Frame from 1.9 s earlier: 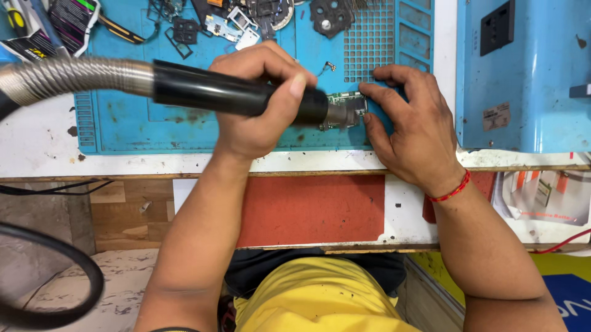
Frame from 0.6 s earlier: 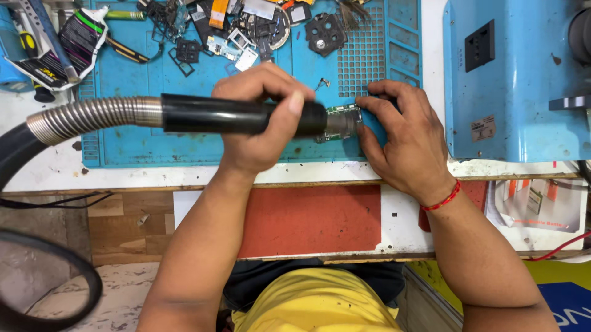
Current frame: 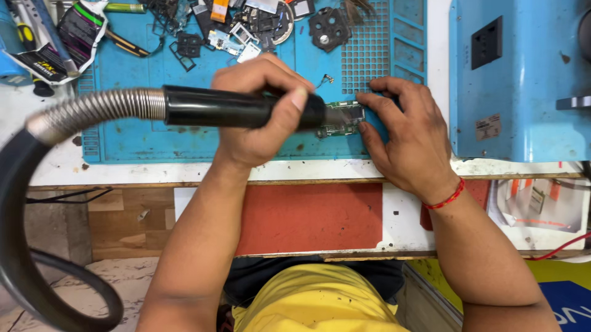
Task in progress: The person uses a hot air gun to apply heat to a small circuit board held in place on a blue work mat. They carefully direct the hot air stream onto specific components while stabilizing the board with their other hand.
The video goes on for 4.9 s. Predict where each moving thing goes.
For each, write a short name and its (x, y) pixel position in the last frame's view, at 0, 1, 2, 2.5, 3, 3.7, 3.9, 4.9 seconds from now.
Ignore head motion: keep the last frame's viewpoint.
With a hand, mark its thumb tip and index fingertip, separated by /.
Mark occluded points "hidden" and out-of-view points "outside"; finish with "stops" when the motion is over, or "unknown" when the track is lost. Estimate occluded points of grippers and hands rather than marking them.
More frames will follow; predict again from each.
black hot air gun: (240, 109) (245, 114) (242, 124) (233, 115) (235, 120) (235, 112) stops
left hand: (301, 91)/(297, 92) (306, 99)/(303, 97) (308, 101)/(303, 98) (294, 88)/(290, 89) (304, 99)/(300, 95) (300, 96)/(297, 93) (298, 95)/(294, 95) (289, 94)/(288, 95)

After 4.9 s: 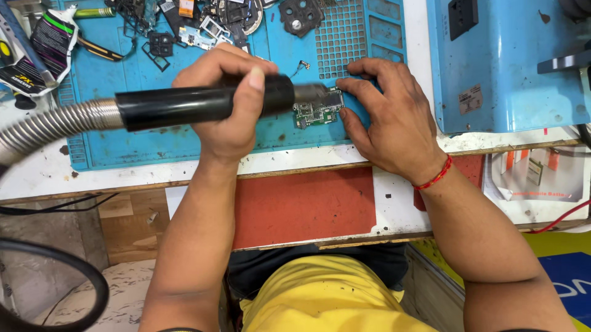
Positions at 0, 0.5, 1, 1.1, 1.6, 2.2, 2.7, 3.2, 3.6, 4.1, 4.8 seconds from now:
black hot air gun: (203, 103) (205, 108) (213, 99) (208, 102) (210, 104) (217, 101) (220, 107) (219, 111) (210, 105) (212, 105) (218, 102)
left hand: (259, 80)/(261, 81) (264, 80)/(264, 79) (268, 77)/(266, 80) (266, 75)/(264, 75) (271, 78)/(269, 78) (274, 82)/(270, 83) (280, 87)/(276, 84) (283, 94)/(281, 92) (271, 80)/(269, 84) (274, 85)/(272, 83) (274, 82)/(275, 82)

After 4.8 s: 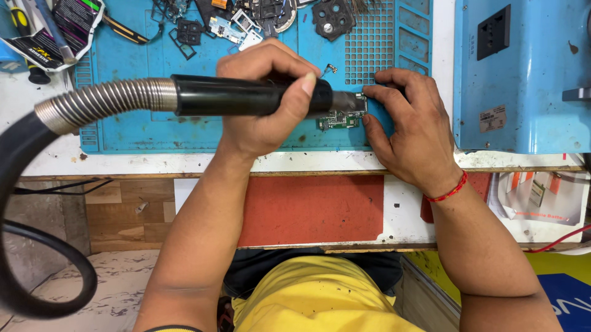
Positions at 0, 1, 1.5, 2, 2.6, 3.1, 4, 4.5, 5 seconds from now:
black hot air gun: (248, 98) (254, 108) (253, 103) (245, 96) (250, 99) (250, 106) (239, 95) (243, 93) (241, 102)
left hand: (307, 84)/(306, 83) (321, 98)/(316, 95) (317, 98)/(311, 95) (310, 92)/(305, 92) (316, 89)/(308, 89) (314, 94)/(308, 88) (300, 81)/(298, 83) (304, 72)/(299, 75) (307, 81)/(305, 83)

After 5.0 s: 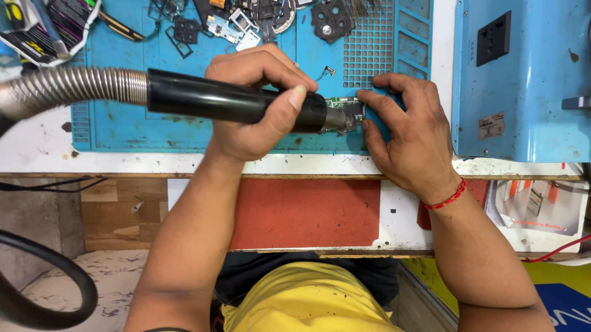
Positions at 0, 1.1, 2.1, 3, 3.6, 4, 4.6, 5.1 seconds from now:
black hot air gun: (233, 103) (240, 105) (250, 103) (239, 105) (237, 102) (242, 98) (234, 97) (233, 101)
left hand: (301, 84)/(299, 85) (310, 94)/(305, 89) (313, 90)/(309, 85) (306, 89)/(300, 90) (309, 93)/(305, 93) (308, 91)/(302, 92) (304, 88)/(300, 87) (301, 81)/(298, 83)

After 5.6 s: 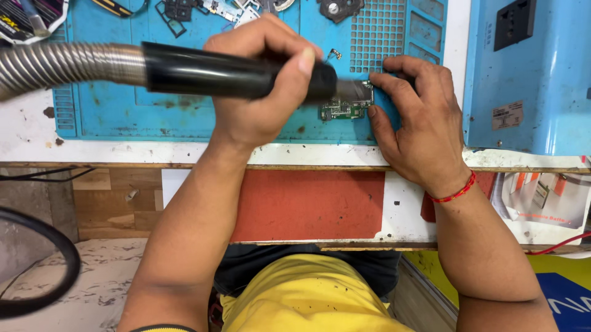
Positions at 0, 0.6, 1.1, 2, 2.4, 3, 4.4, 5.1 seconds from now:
black hot air gun: (235, 76) (239, 76) (245, 75) (239, 89) (239, 85) (233, 90) (241, 83) (236, 86)
left hand: (308, 64)/(303, 68) (311, 65)/(309, 65) (312, 61)/(308, 64) (320, 76)/(313, 74) (315, 74)/(311, 71) (319, 72)/(315, 69) (317, 69)/(309, 68) (311, 67)/(305, 64)

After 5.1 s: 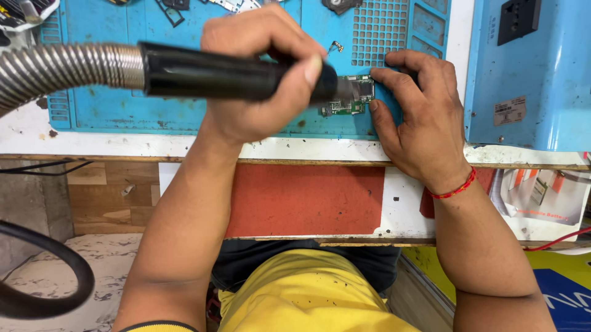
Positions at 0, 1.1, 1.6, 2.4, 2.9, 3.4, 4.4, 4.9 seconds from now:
black hot air gun: (235, 77) (228, 84) (222, 68) (232, 69) (239, 71) (242, 68) (244, 77) (263, 78)
left hand: (313, 58)/(306, 55) (312, 59)/(307, 54) (307, 52)/(302, 53) (311, 56)/(304, 55) (313, 66)/(308, 65) (311, 52)/(307, 52) (319, 63)/(312, 60) (324, 67)/(317, 63)

